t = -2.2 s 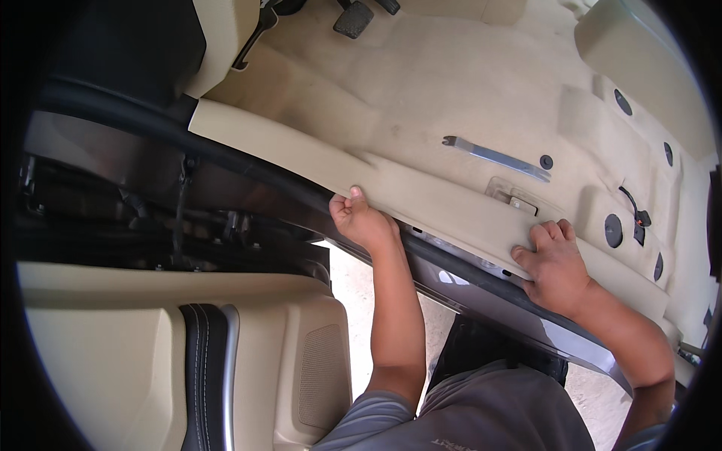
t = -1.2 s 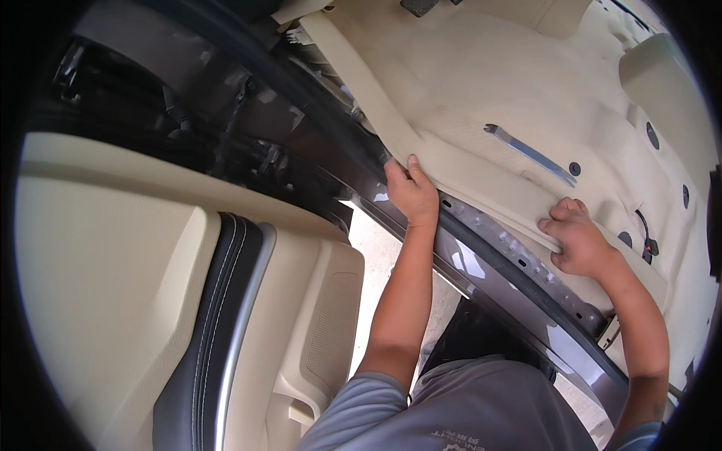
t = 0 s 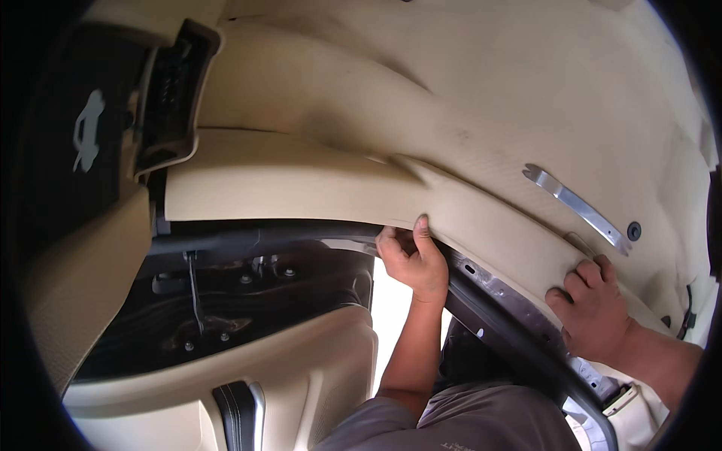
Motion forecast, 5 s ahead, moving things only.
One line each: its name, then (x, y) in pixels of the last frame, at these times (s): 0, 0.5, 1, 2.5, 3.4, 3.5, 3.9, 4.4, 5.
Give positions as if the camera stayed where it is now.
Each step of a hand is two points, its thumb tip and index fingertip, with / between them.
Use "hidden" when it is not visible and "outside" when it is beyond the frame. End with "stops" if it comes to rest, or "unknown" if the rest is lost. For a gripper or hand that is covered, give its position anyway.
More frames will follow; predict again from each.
long beige door sill trim panel: (468, 221) (438, 229) (432, 241) (425, 265) (467, 249) (466, 236) (528, 308) (519, 274) (525, 294)
left hand: (420, 218)/(399, 223) (335, 212)/(281, 220) (411, 199)/(406, 204) (399, 210)/(395, 231) (386, 199)/(384, 216) (382, 203)/(381, 220) (487, 213)/(468, 215) (453, 165)/(441, 163) (444, 161)/(423, 162)
right hand: (570, 318)/(558, 301) (493, 297)/(493, 254) (252, 205)/(247, 143) (198, 198)/(215, 147) (264, 198)/(323, 169) (402, 229)/(447, 191) (581, 416)/(619, 382) (611, 412)/(624, 387) (583, 401)/(592, 396)

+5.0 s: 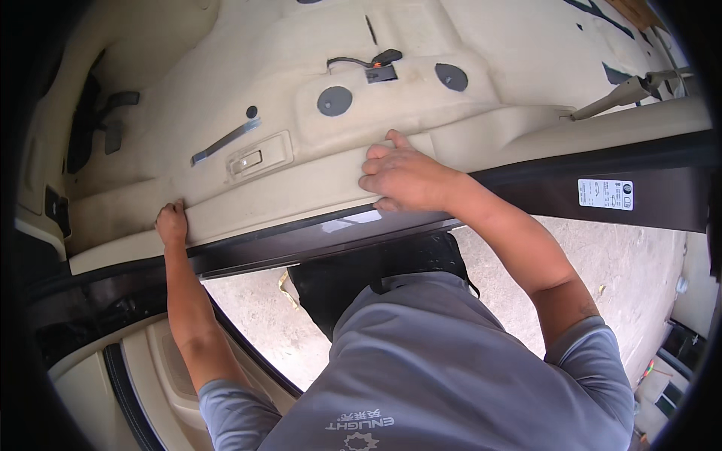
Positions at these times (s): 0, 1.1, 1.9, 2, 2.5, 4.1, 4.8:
long beige door sill trim panel: (243, 205) (263, 202) (254, 195) (252, 199) (249, 203) (262, 219) (258, 204)
left hand: (181, 196)/(179, 207) (347, 202)/(347, 133) (361, 207)/(350, 144) (363, 193)/(349, 142) (388, 196)/(376, 135) (396, 169)/(391, 131) (374, 157)/(372, 139)
right hand: (388, 204)/(383, 191) (470, 189)/(467, 182) (404, 124)/(390, 106) (411, 98)/(405, 86) (398, 45)/(395, 58) (368, 220)/(372, 223) (474, 136)/(465, 158)

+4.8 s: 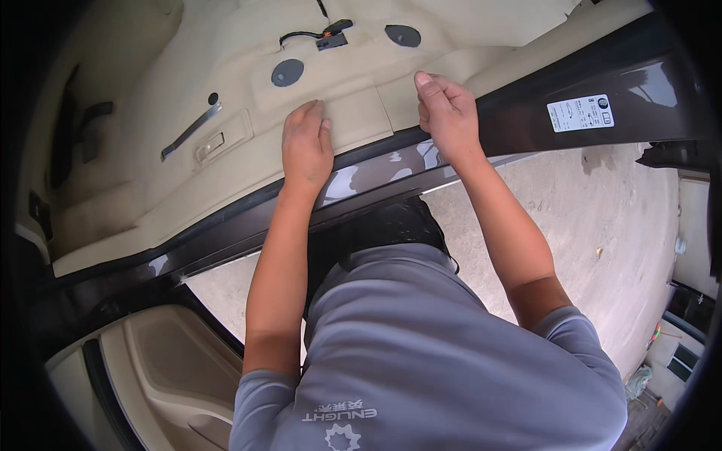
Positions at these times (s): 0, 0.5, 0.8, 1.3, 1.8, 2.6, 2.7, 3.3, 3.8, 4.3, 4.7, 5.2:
long beige door sill trim panel: (214, 186) (206, 197) (207, 208) (203, 217) (211, 246) (196, 236) (122, 311) (214, 229) (213, 195) (218, 185) stops
left hand: (326, 123)/(321, 106) (243, 178)/(234, 166) (248, 188)/(236, 178) (189, 226)/(182, 219) (181, 239)/(174, 235) (182, 232)/(175, 228) (193, 236)/(186, 231) (180, 241)/(171, 231) (338, 169)/(329, 145) (420, 153)/(407, 125) (422, 125)/(420, 112) (402, 144)/(398, 133)
right hand: (419, 75)/(415, 100) (292, 73)/(310, 99) (180, 109)/(220, 125) (148, 178)/(177, 176) (122, 192)/(138, 201) (65, 199)/(72, 204) (56, 230)/(62, 235) (179, 201)/(185, 194) (421, 180)/(426, 190) (417, 168)/(419, 164) (376, 118)/(380, 107) (444, 167)/(445, 164)

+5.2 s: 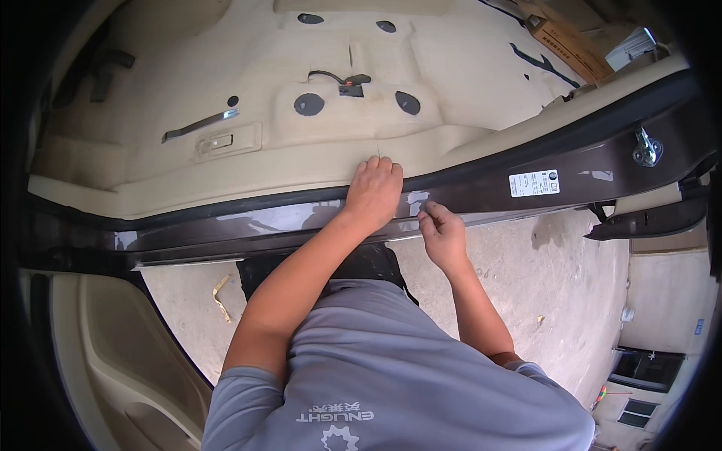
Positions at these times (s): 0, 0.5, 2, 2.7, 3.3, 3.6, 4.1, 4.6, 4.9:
long beige door sill trim panel: (214, 180) (214, 180) (214, 180) (214, 180) (212, 190) (211, 196) (203, 182) stops
left hand: (391, 190)/(390, 179) (396, 192)/(398, 186) (380, 188)/(368, 186) (378, 189)/(365, 180) (406, 198)/(406, 143) (402, 195)/(402, 142) outside/(333, 6) (397, 112)/(390, 122) (328, 209)/(322, 189)
right hand: (422, 215)/(422, 213) (412, 198)/(407, 178) (397, 182)/(386, 197) (425, 184)/(417, 203) (411, 210)/(410, 224) (407, 201)/(407, 219) (413, 205)/(418, 218) (404, 222)/(409, 222) (385, 210)/(388, 200)

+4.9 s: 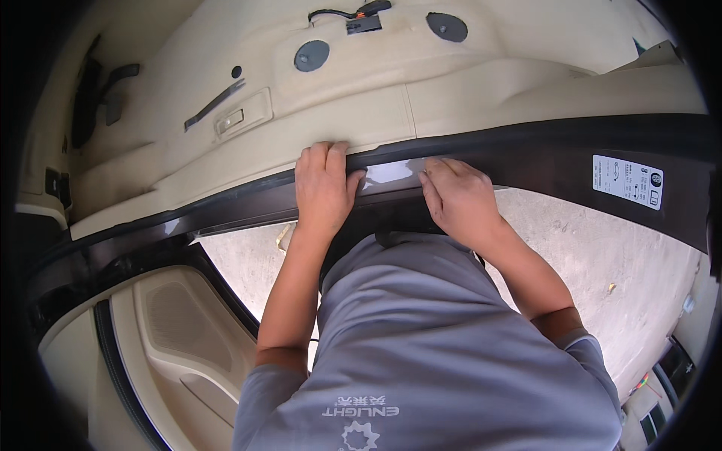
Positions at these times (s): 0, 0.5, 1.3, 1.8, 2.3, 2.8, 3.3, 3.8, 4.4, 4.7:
left hand: (361, 175)/(348, 154) (368, 167)/(360, 144) (416, 143)/(413, 135) (417, 165)/(411, 154) (375, 158)/(380, 133) (383, 167)/(383, 155) (350, 175)/(356, 152) (337, 182)/(332, 154) (328, 204)/(326, 181) (312, 189)/(311, 156)
right hand: (426, 180)/(429, 167) (393, 154)/(394, 151) (430, 145)/(433, 135) (422, 168)/(402, 130) (415, 157)/(410, 154) (385, 152)/(372, 137) (386, 161)/(374, 154) (365, 162)/(359, 158) (335, 166)/(328, 156) (341, 170)/(333, 167)

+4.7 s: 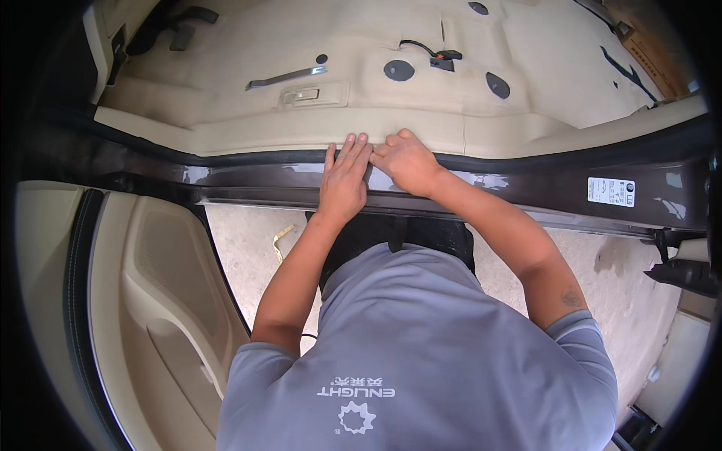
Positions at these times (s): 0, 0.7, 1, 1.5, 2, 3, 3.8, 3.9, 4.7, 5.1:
left hand: (356, 180)/(368, 150) (329, 176)/(331, 142) (328, 182)/(334, 167) (312, 174)/(319, 144) (296, 202)/(287, 176) (280, 178)/(281, 150) (290, 177)/(286, 163) (288, 181)/(285, 168) (262, 153)/(272, 161) (242, 146)/(255, 170)
right hand: (388, 170)/(380, 166) (362, 164)/(354, 158) (350, 155)/(345, 145) (339, 162)/(332, 157) (317, 164)/(315, 159) (300, 168)/(291, 165) (288, 155)/(283, 147) (288, 156)/(285, 150) (277, 162)/(267, 147) (267, 161)/(265, 158)

